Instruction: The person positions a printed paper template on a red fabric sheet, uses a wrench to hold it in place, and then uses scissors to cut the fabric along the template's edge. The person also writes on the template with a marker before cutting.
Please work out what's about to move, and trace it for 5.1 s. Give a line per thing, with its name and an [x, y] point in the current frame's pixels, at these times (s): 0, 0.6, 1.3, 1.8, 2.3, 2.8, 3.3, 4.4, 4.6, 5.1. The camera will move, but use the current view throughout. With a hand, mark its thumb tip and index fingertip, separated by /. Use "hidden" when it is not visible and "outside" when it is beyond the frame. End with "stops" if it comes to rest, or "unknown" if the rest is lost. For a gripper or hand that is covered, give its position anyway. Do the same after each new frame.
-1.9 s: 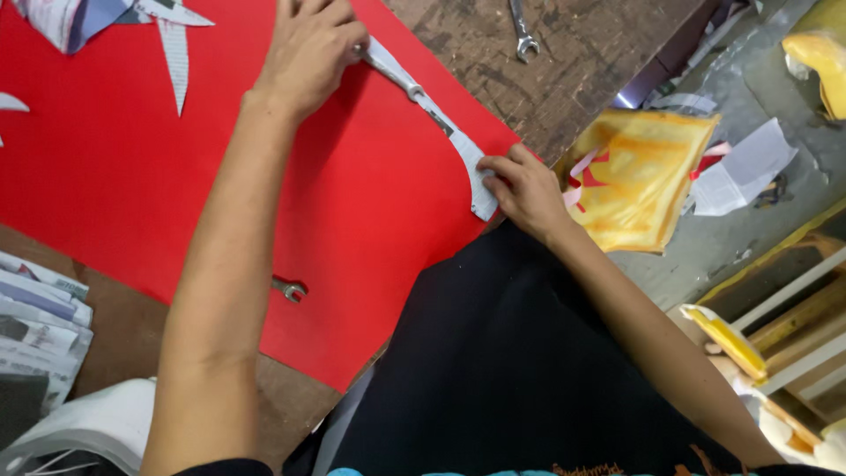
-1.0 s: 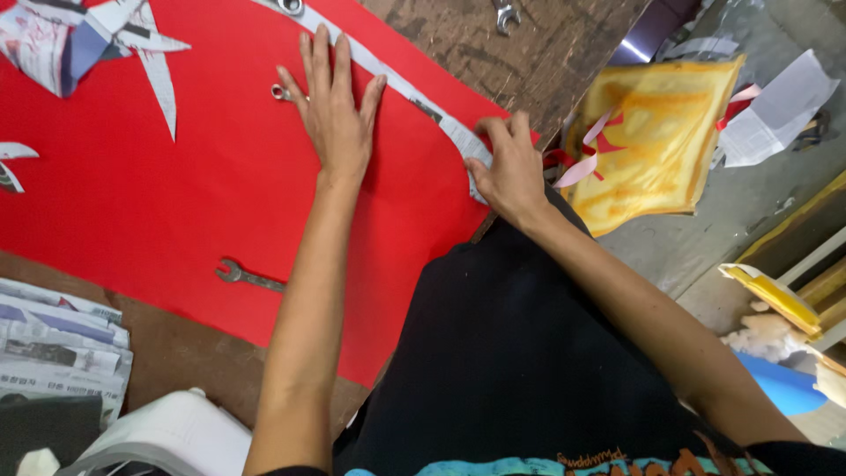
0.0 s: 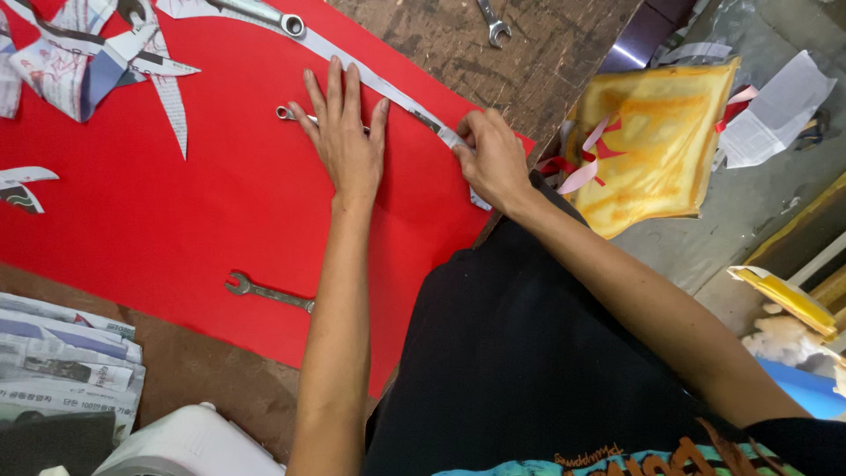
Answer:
long curved paper template: [377, 83] [382, 85] [354, 68] [366, 71] [342, 56] [363, 65] [372, 58] [345, 54] [342, 56] [337, 49]
large silver ratchet wrench: [251, 9] [251, 9] [238, 12] [220, 36] [220, 36] [220, 36] [220, 36] [220, 36] [220, 36] [211, 77]
left hand: [386, 101]/[349, 65] [386, 84]/[351, 49] [250, 31]/[264, 21] [355, 79]/[316, 35] [356, 85]/[320, 55] [398, 82]/[332, 50] [416, 83]/[332, 38] [340, 38]/[250, 2] [319, 34]/[246, 3] [185, 79]/[184, 55]
right hand: [460, 149]/[466, 137] [463, 132]/[474, 133] [464, 135]/[474, 136] [463, 136]/[477, 137] [462, 133]/[468, 123] [461, 135]/[465, 129] [478, 125]/[484, 112] [472, 124]/[485, 122] stops

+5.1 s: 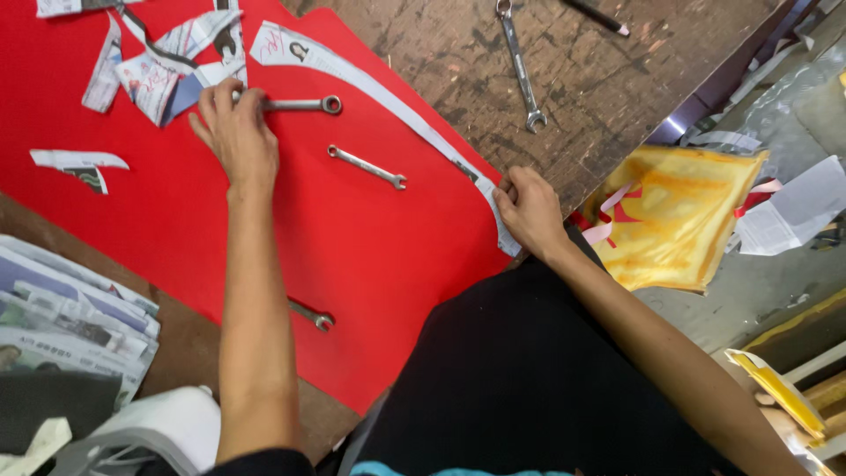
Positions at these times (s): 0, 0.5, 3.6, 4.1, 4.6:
long curved paper template: [394, 106] [398, 104] [408, 114] [414, 121] [419, 127]
left hand: [261, 107]/[264, 88] [408, 116]/[367, 80] unknown
right hand: [498, 191]/[507, 192] [501, 194]/[511, 195] [516, 251]/[514, 216] stops

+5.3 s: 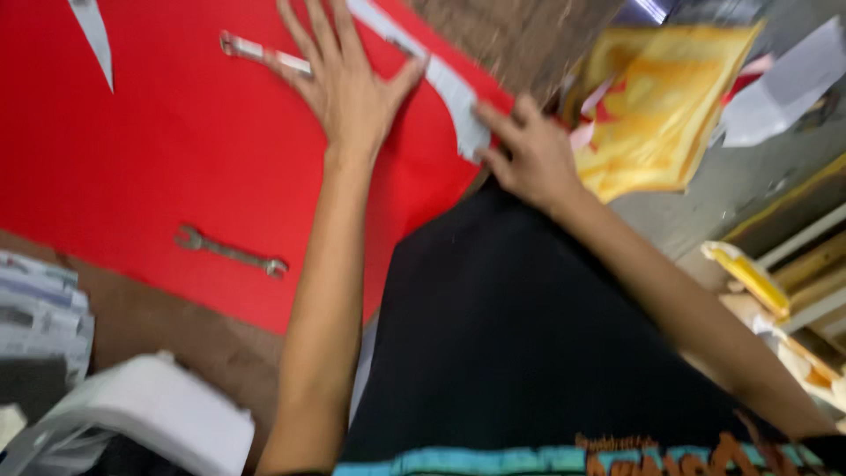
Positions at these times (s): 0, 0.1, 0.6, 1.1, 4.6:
long curved paper template: [383, 26] [382, 27] [445, 78] stops
left hand: [422, 64]/outside [430, 62]/outside [428, 64]/[353, 17] unknown
right hand: [482, 156]/[478, 110] [483, 161]/[479, 114] [466, 141]/[447, 90] [477, 142]/[466, 91] [478, 125]/[461, 83]

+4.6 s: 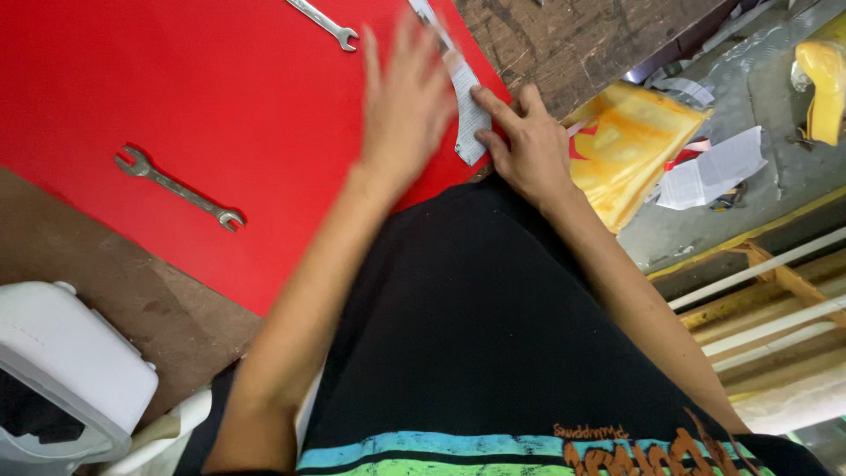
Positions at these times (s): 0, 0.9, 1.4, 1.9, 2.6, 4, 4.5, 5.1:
long curved paper template: [460, 77] outside outside [418, 10] [431, 30] outside stops
small silver combination wrench: [317, 17] [317, 17] outside [479, 53] [466, 90] stops
left hand: [438, 89]/[438, 45] [466, 151]/[466, 71] [469, 123]/[472, 61] [471, 147]/[457, 56] [467, 143]/[442, 58] outside unknown
right hand: [482, 135]/[478, 90] outside [323, 12]/outside [477, 79]/[479, 65] [483, 104]/[490, 86] [488, 115]/[498, 97] outside outside

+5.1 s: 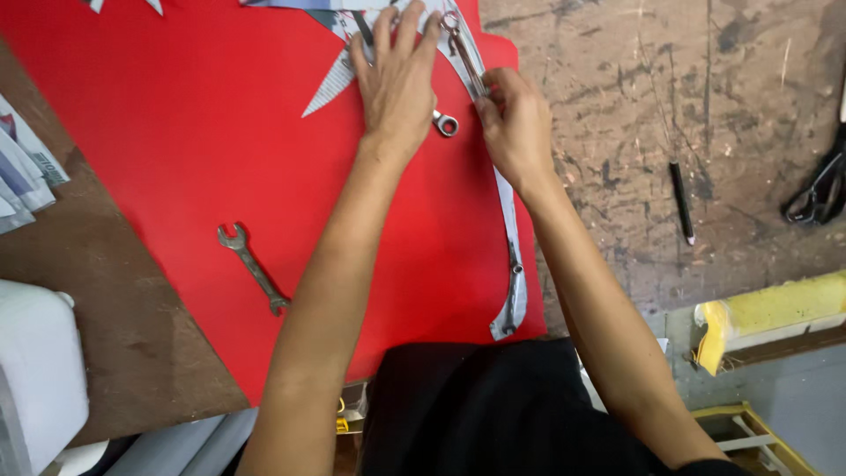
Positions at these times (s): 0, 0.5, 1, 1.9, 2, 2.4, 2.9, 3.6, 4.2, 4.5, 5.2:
large silver ratchet wrench: [438, 119] [438, 119] [438, 119] [438, 119] [438, 119] [438, 119] [438, 119] [405, 111] [481, 113] [467, 71] [473, 90]
medium chrome combination wrench: [467, 61] [458, 51] [476, 66] [476, 66] [476, 66] [467, 64] [510, 67] [600, 88] stops
left hand: [416, 83]/[430, 18] [396, 70]/[411, 19] [434, 146]/[433, 106] [411, 103]/[430, 72] [387, 109]/[394, 80] [388, 164]/[389, 142] [389, 169]/[390, 147] [400, 168]/[402, 136] [472, 98]/[462, 72] [441, 62]/[435, 22] [451, 71]/[427, 37]
right hand: [485, 107]/[490, 87] [478, 88]/[483, 63] [561, 231]/[568, 208] [551, 247]/[559, 229] [554, 239]/[562, 224] [478, 96]/[501, 82] [523, 74]/[538, 69] [439, 124]/[450, 109] [485, 154]/[493, 125] [490, 106]/[487, 93] [494, 142]/[507, 124]

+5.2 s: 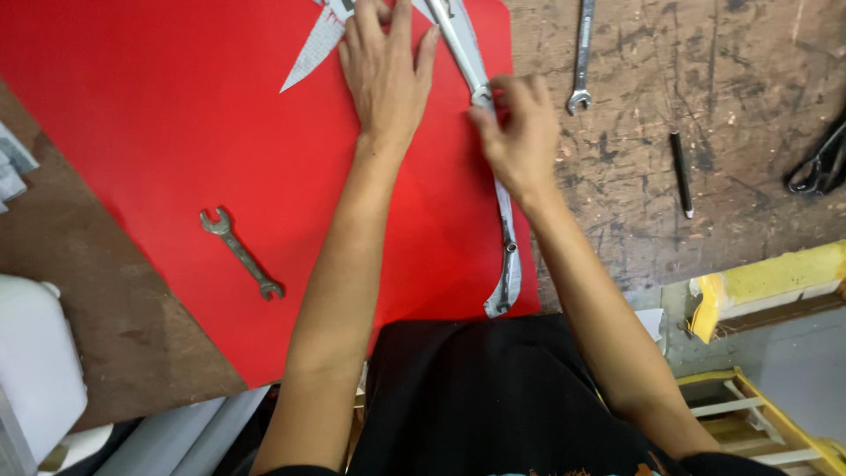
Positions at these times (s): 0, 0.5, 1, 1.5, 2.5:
long curved paper template: [501, 192] [485, 114] [482, 141] stops
left hand: [434, 30]/outside [423, 29]/outside [433, 78]/[422, 34] [493, 270]/[508, 232] [482, 297]/[502, 261]
right hand: [482, 107]/[495, 88] [471, 98]/[485, 78] [518, 136]/[526, 120] [529, 257]/[535, 248] [510, 282]/[524, 272]

